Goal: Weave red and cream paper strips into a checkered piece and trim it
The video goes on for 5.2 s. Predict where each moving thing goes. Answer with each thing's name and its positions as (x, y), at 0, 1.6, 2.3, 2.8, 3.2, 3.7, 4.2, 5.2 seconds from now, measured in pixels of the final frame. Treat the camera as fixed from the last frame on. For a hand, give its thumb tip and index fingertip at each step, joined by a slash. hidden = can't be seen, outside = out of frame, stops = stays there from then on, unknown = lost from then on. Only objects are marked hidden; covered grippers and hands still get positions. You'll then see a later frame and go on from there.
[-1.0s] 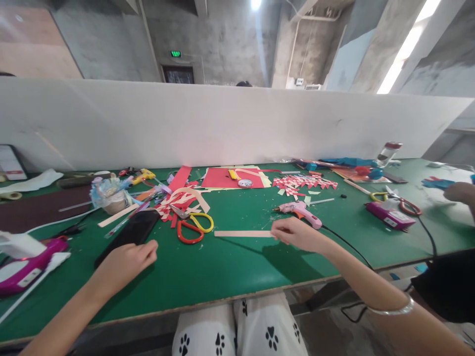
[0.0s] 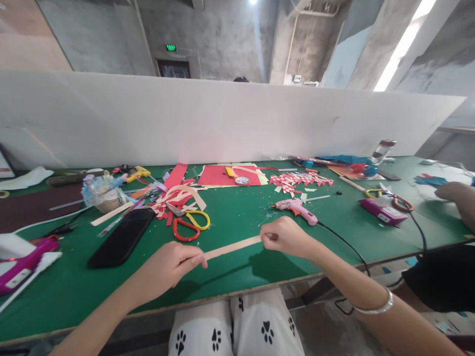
cream paper strip: (232, 247) (230, 239) (251, 245) (213, 249) (178, 270) (186, 272) (231, 225) (199, 228)
left hand: (193, 257)/(191, 276) (143, 243)/(140, 257) (220, 258)/(209, 276) (185, 260)/(173, 276) (209, 261)/(209, 268) (209, 266)/(206, 279) unknown
right hand: (261, 241)/(261, 249) (255, 240)/(264, 252) (226, 261)/(231, 265) (266, 230)/(267, 238) (222, 260)/(228, 266) (228, 270)/(237, 285) (253, 235)/(261, 249) (231, 242)/(233, 252)

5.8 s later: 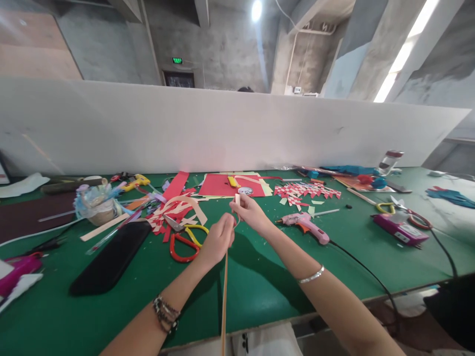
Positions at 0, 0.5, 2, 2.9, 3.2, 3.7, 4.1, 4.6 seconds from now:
cream paper strip: (226, 272) (234, 278) (244, 287) (228, 292) (226, 293) (233, 295) (233, 293) (239, 287)
left hand: (225, 219)/(224, 232) (235, 229)/(231, 238) (228, 221)/(227, 237) (218, 217)/(215, 236) (217, 219)/(216, 236) (214, 218)/(208, 233) (221, 219)/(219, 234) (214, 216)/(210, 234)
right hand: (218, 203)/(223, 206) (225, 206)/(222, 209) (224, 208)/(220, 221) (216, 222)/(222, 236) (216, 219)/(223, 236) (214, 222)/(221, 237) (219, 214)/(225, 230) (215, 218)/(221, 234)

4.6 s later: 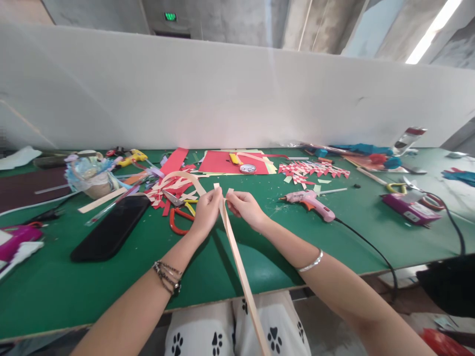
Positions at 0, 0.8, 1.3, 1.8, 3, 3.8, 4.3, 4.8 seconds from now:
cream paper strip: (237, 259) (234, 253) (229, 254) (230, 246) (228, 231) (225, 220) (223, 218) (225, 205)
cream paper strip: hidden (234, 253) (230, 254) (232, 247) (229, 231) (227, 220) (225, 218) (229, 202)
left hand: (212, 190)/(209, 207) (211, 189)/(207, 207) (218, 193)/(215, 212) (218, 193)/(218, 210) (214, 190)/(211, 207) (211, 188)/(207, 208) (217, 193)/(215, 212) (219, 192)/(219, 211)
right hand: (214, 191)/(221, 208) (215, 193)/(222, 208) (216, 190)/(222, 208) (221, 187)/(226, 204) (214, 192)/(223, 207) (215, 194)/(223, 209) (215, 191)/(223, 208) (222, 187)/(227, 203)

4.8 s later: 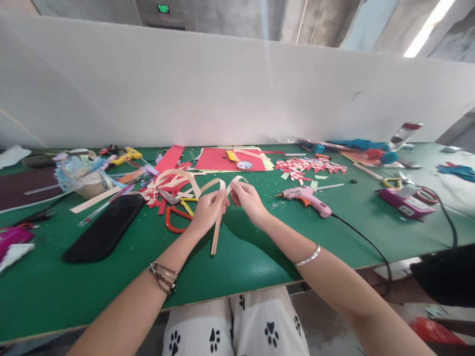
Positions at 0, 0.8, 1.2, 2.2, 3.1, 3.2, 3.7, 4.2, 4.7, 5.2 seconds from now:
cream paper strip: (221, 203) (221, 198) (216, 194) (220, 186) (215, 179) (212, 177) (216, 173) (221, 169) (198, 168) (230, 184)
cream paper strip: (225, 199) (225, 195) (225, 192) (229, 183) (230, 175) (234, 172) (228, 174) (237, 173) (239, 179) (234, 191)
left hand: (214, 189)/(214, 208) (214, 189)/(214, 210) (208, 185)/(211, 205) (215, 191)/(213, 208) (208, 188)/(206, 207) (208, 187)/(206, 207) (210, 190)/(207, 208) (212, 189)/(211, 207) (193, 180)/(197, 197) (217, 198)/(212, 219)
right hand: (218, 184)/(223, 200) (212, 186)/(218, 202) (213, 188)/(219, 203) (214, 186)/(221, 201) (212, 189)/(221, 203) (214, 187)/(222, 202) (210, 189)/(218, 204) (214, 184)/(219, 201) (211, 190)/(219, 203) (219, 227)/(225, 231)

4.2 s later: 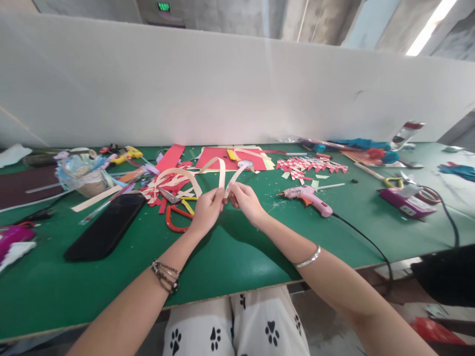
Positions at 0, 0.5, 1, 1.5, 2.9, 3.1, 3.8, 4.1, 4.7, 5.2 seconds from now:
cream paper strip: (222, 168) (198, 167) (231, 184) (222, 195) (224, 220) (221, 216) (220, 215) (217, 212) stops
cream paper strip: (238, 172) (240, 179) (235, 190) (220, 191) stops
left hand: (213, 188)/(211, 206) (194, 180)/(197, 196) (218, 197)/(212, 218) (217, 195)/(216, 205) (211, 224)/(205, 240) (199, 217)/(196, 228) (206, 218)/(197, 232) (197, 215)/(200, 223) (201, 212)/(202, 217) (200, 211)/(204, 218)
right hand: (215, 183)/(219, 200) (212, 190)/(220, 202) (219, 226)/(226, 230) (228, 209)/(223, 192) (218, 228)/(216, 228) (223, 221)/(227, 227) (211, 221)/(210, 222) (217, 214)/(215, 225) (208, 217)/(208, 226) (210, 214)/(210, 226)

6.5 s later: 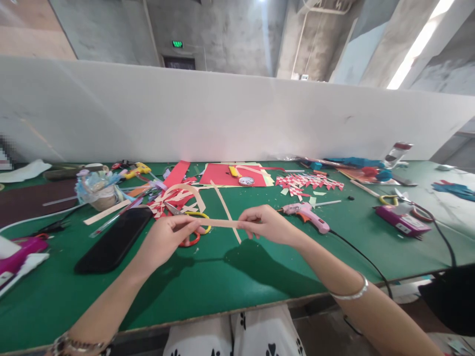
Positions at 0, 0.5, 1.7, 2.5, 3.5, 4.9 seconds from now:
cream paper strip: (220, 223) (215, 213) (225, 236) (217, 221) stops
cream paper strip: (226, 210) (226, 210) (226, 210) (226, 210) (226, 210) (234, 202)
left hand: (191, 223)/(191, 235) (169, 220)/(174, 225) (200, 233)/(204, 219) (212, 252)/(214, 243) (205, 202)/(206, 201) (224, 207)/(224, 219)
right hand: (227, 228)/(229, 236) (238, 209)/(237, 215) (223, 231)/(237, 237) (205, 200)/(207, 194) (220, 214)/(208, 204) (225, 197)/(222, 203)

